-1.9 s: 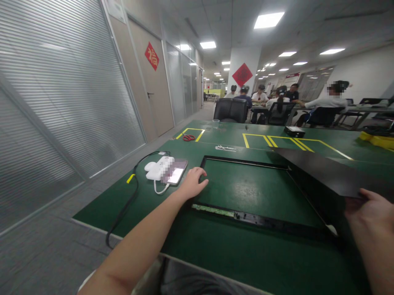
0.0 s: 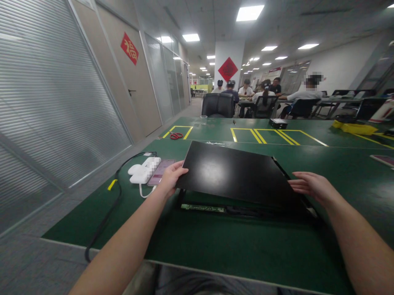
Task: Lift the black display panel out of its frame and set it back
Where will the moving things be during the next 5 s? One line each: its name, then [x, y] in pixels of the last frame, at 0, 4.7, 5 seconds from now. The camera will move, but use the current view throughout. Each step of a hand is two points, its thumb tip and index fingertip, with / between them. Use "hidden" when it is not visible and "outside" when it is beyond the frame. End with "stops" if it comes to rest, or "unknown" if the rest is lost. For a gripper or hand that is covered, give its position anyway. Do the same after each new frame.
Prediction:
left hand: [189, 171]/[191, 162] [189, 178]/[186, 169] [187, 179]/[187, 177]
right hand: [294, 177]/[292, 174] [296, 179]/[293, 180] [295, 184]/[296, 186]

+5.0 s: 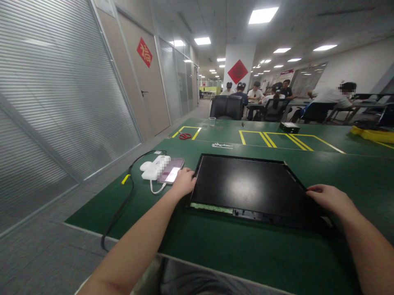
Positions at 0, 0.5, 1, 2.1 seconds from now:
left hand: [194, 178]/[195, 176] [192, 177]/[195, 176] [197, 173]/[196, 167] [201, 170]/[195, 163]

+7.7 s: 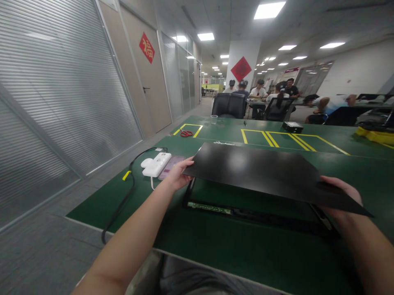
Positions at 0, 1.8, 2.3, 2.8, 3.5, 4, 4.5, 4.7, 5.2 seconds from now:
black display panel: [259, 171] [248, 181] [246, 181] [247, 182] [245, 183] [246, 184] [246, 184] [247, 182] [248, 178]
left hand: [194, 163]/[199, 156] [206, 176]/[197, 170] [201, 169]/[198, 171] [197, 175]/[196, 175] [197, 177]/[197, 178] [195, 176]/[193, 174] unknown

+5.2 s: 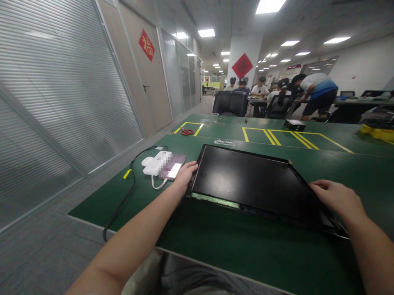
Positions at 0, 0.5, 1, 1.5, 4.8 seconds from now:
black display panel: [250, 177] [250, 178] [251, 176] [252, 175] [335, 170]
left hand: [201, 165]/[197, 162] [204, 168]/[196, 159] [208, 166]/[207, 164] [207, 167]/[212, 159] [211, 182]/[212, 175]
right hand: [310, 184]/[310, 189] [310, 184]/[309, 189] [309, 184]/[309, 189] [309, 186]/[308, 189] [354, 186]/[385, 190]

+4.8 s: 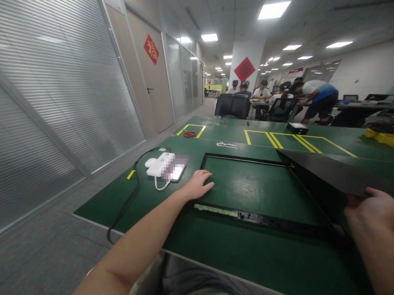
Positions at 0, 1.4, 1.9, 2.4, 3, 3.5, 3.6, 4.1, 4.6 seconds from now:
black display panel: [339, 174] hidden [301, 165] [272, 173] [245, 172] [250, 177] [251, 179] [252, 183] [252, 183]
left hand: [213, 184]/[214, 177] [212, 182]/[214, 176] [211, 170]/[209, 160] [202, 166]/[209, 157] [196, 162]/[202, 149] [202, 173]/[201, 160] [203, 176]/[202, 163] [205, 180]/[204, 168] [209, 178]/[206, 169]

